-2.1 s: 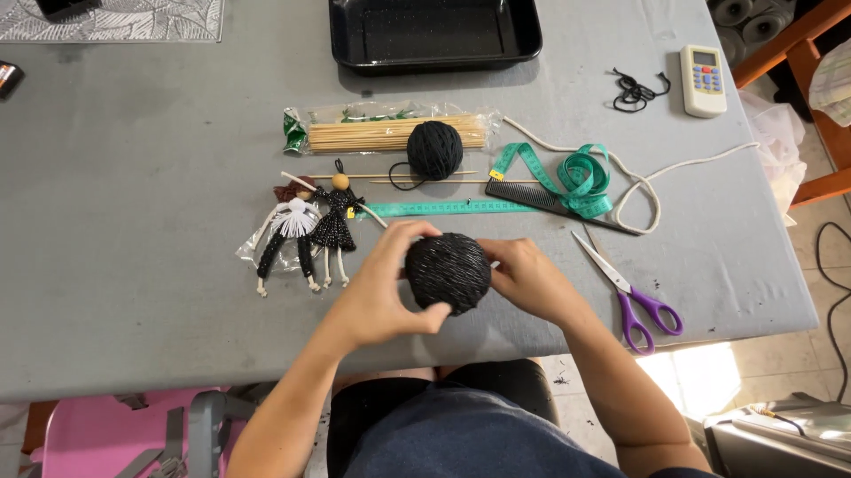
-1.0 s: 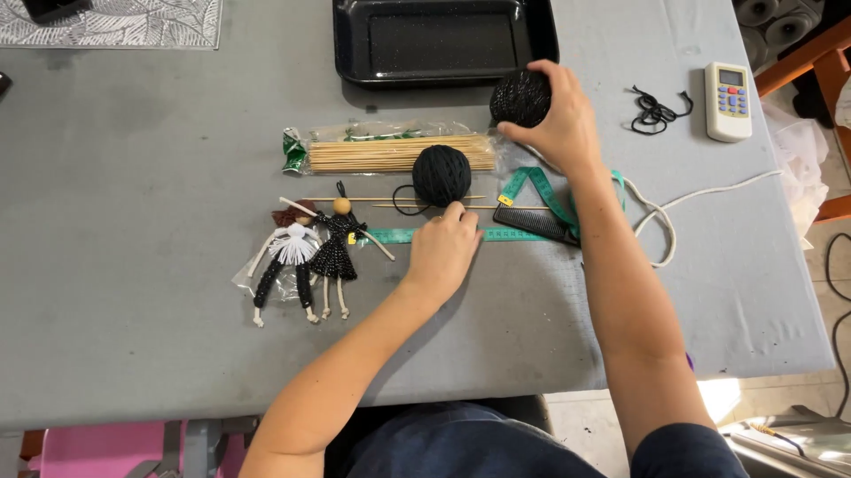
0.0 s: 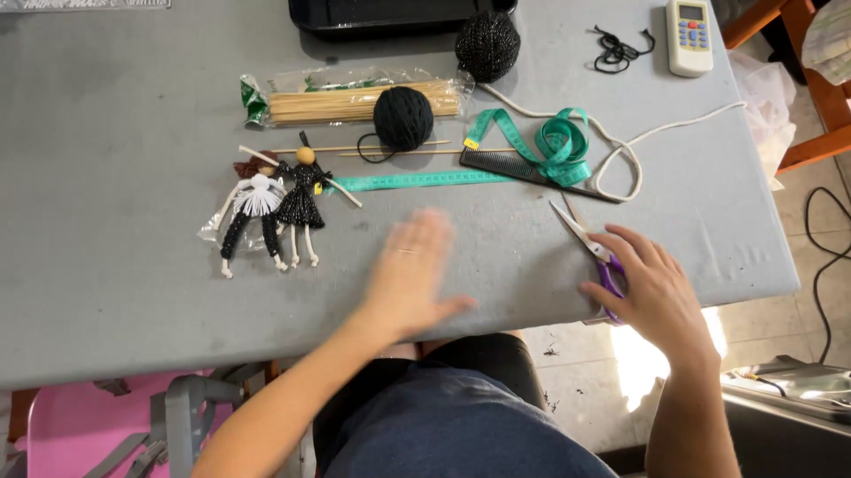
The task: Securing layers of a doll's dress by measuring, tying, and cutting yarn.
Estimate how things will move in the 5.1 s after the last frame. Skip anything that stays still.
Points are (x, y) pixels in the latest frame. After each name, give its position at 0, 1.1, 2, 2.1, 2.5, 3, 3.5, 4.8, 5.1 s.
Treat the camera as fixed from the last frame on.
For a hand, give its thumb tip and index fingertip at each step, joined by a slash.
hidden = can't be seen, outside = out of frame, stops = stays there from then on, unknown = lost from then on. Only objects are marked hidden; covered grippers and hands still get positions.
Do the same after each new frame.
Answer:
purple-handled scissors: (601, 259) (633, 254) (634, 240) stops
plain black yarn strand: (367, 150) (367, 150) (367, 150) (367, 150) (367, 150) (367, 150) (358, 152) (305, 132) (318, 148)
left hand: (476, 304)/(447, 224) (504, 314)/(481, 245) (515, 373)/(550, 337) (479, 322)/(494, 284) (349, 224)/(328, 181) (357, 230)/(335, 184) (355, 171)/(354, 138) (271, 117)/(293, 113) (285, 130)/(299, 113)
right hand: (584, 287)/(592, 237) (639, 272)/(659, 248) (482, 210)/(474, 197) (446, 202)/(435, 192) (424, 182)/(415, 179) (443, 187)/(445, 183) (365, 147)/(371, 147) (318, 146)/(312, 143) (321, 154)/(311, 140)

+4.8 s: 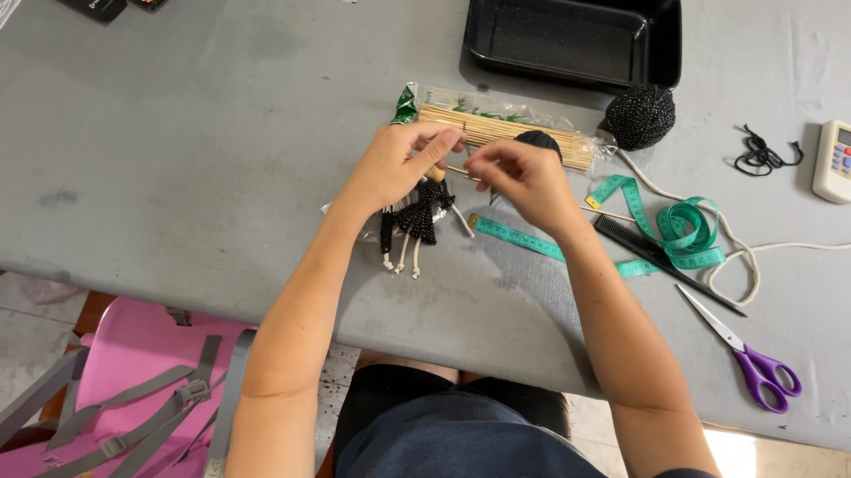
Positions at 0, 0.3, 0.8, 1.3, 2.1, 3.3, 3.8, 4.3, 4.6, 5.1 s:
plain black yarn strand: (468, 154) (466, 169) (469, 167) (456, 165) (443, 158) (452, 182) (452, 201) (451, 207) (446, 213) (446, 211)
left hand: (456, 136)/(467, 135) (455, 148)/(464, 134) (464, 176)/(467, 169) (453, 163)/(455, 158) (430, 163)/(432, 146) (436, 173)/(438, 164) stops
right hand: (472, 169)/(468, 165) (470, 176)/(465, 161) (475, 155)/(474, 146) (450, 178)/(463, 127) (454, 163)/(456, 163) (461, 190)/(464, 186) (453, 228)/(448, 223) (451, 228)/(461, 219) stops

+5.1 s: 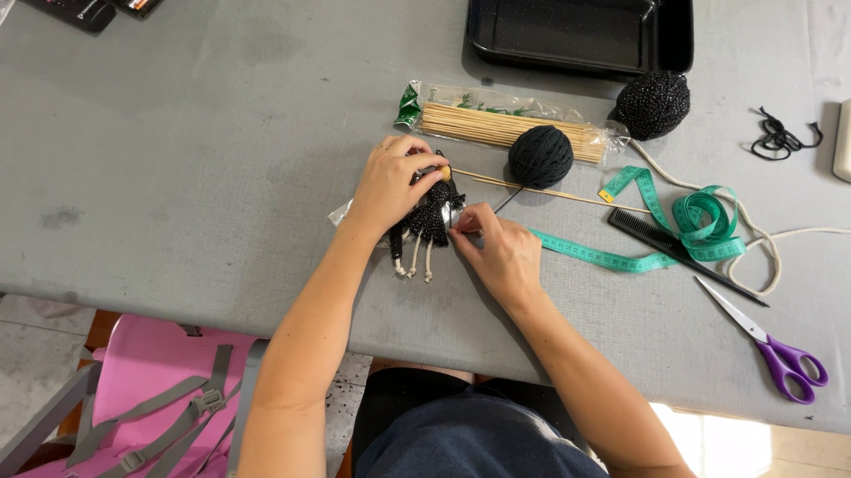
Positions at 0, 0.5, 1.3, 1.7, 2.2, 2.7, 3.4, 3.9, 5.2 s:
plain black yarn strand: (452, 212) (454, 212) (538, 215) (573, 233) (558, 253) (576, 263) (538, 257) stops
left hand: (442, 175)/(443, 166) (442, 174)/(443, 166) (545, 235)/(549, 193) (554, 231)/(545, 234) (514, 246)/(505, 244) (525, 237)/(527, 219) (502, 241)/(496, 240) (482, 266)/(479, 239) (498, 285)/(493, 243)
right hand: (454, 234)/(468, 224) (458, 237)/(467, 226) (545, 218)/(562, 216) (594, 237)/(612, 243) (599, 260)/(602, 269) (619, 260)/(622, 263) (574, 252)/(573, 246) (565, 255)/(563, 250) (575, 254)/(577, 256)

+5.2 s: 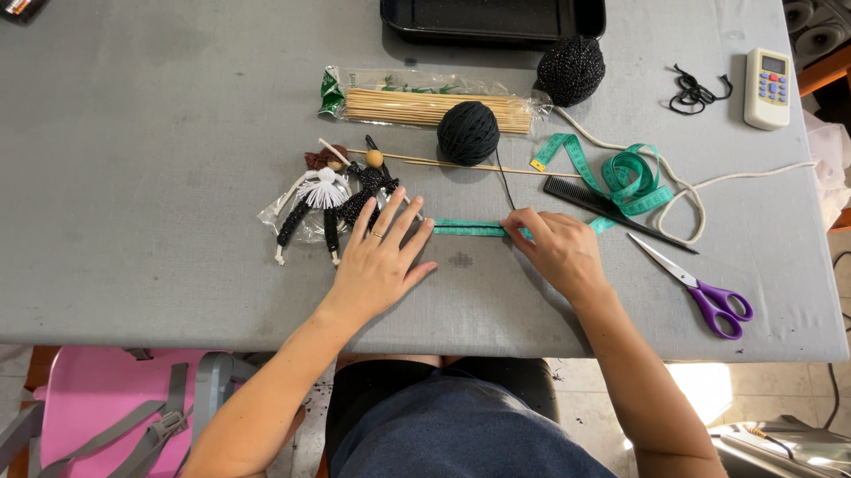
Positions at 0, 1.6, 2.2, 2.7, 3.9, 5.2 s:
green measuring tape: (620, 185) (620, 185) (620, 185) (620, 185) (637, 180) (642, 180)
plain black yarn strand: (473, 227) (474, 227) (501, 221) (508, 209) (518, 219) (544, 224)
right hand: (514, 224)/(515, 226) (517, 224)/(519, 228) (514, 229)/(517, 225) (512, 229)/(516, 227) (602, 220)/(625, 225) (570, 221)/(579, 220)

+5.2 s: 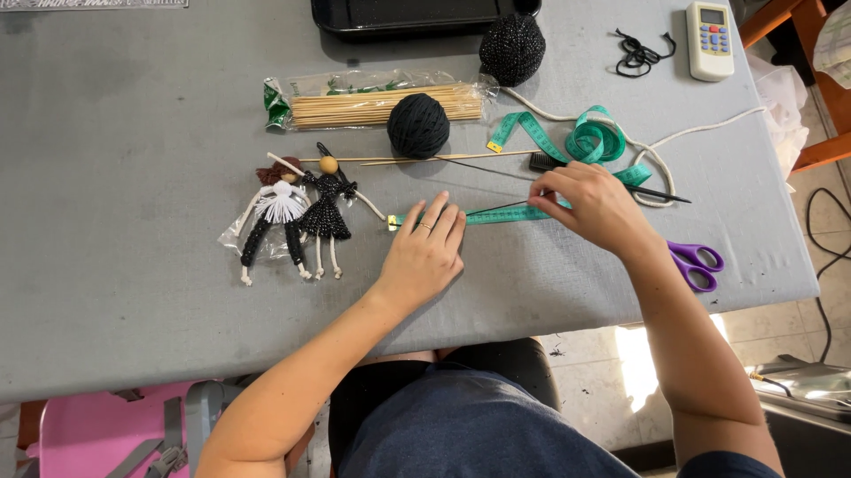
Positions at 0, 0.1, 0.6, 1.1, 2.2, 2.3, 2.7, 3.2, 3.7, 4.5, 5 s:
plain black yarn strand: (505, 206) (509, 206) (511, 209) (508, 210) (474, 219) (475, 218) (475, 219) (470, 221) (484, 195) (477, 217) (472, 246)
left hand: (452, 248)/(462, 215) (453, 249)/(462, 215) (451, 248)/(461, 216) (452, 246)/(462, 215) (397, 235)/(390, 231) (400, 236)/(391, 234) (404, 229)/(394, 234) (418, 207)/(423, 196) (472, 195)/(488, 181) (494, 216)/(490, 139) (490, 241)/(495, 133)
right hand: (530, 199)/(539, 197) (540, 202)/(549, 199) (552, 208)/(555, 203) (545, 208)/(549, 206) (544, 204)/(550, 204) (543, 205)/(550, 205) (544, 204)/(550, 204) (520, 207)/(524, 208) (497, 186)/(501, 188) (499, 189)/(498, 195) (486, 214)/(490, 218)

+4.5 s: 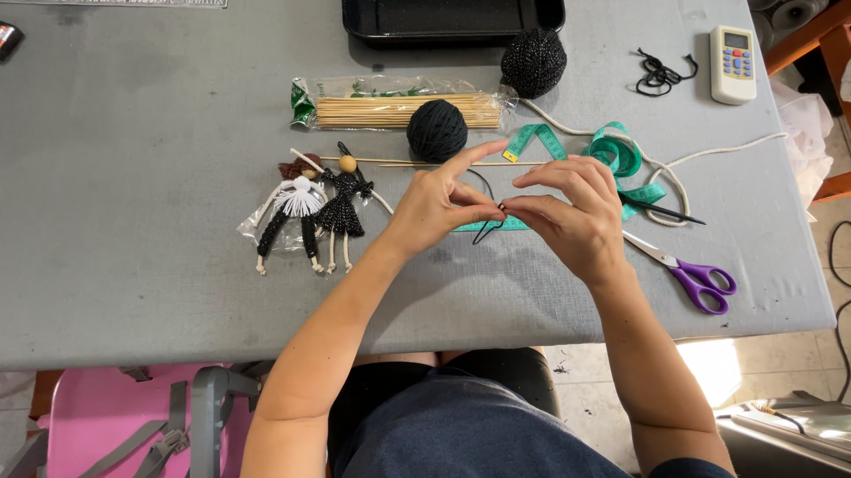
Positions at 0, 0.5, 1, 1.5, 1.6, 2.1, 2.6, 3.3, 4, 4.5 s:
plain black yarn strand: (489, 223) (482, 251) (484, 255) (490, 201) (490, 204) (488, 173) (481, 178) (479, 169) (485, 182) (488, 162)
left hand: (506, 223)/(507, 148) (500, 247)/(512, 142) (496, 240)/(514, 175) (443, 202)/(463, 208) (425, 190)/(468, 191) (368, 160)/(495, 122) (387, 154)/(512, 130) (450, 155)/(497, 97) (486, 140)/(531, 138) (482, 120)/(527, 104)
right hand: (512, 197)/(512, 202) (498, 220)/(502, 224) (500, 219)/(505, 217) (527, 195)/(532, 197) (514, 205)/(517, 207) (492, 216)/(474, 209) (491, 216)/(475, 205) (490, 210)/(478, 201) (482, 214)/(473, 212) (484, 212)/(476, 205)

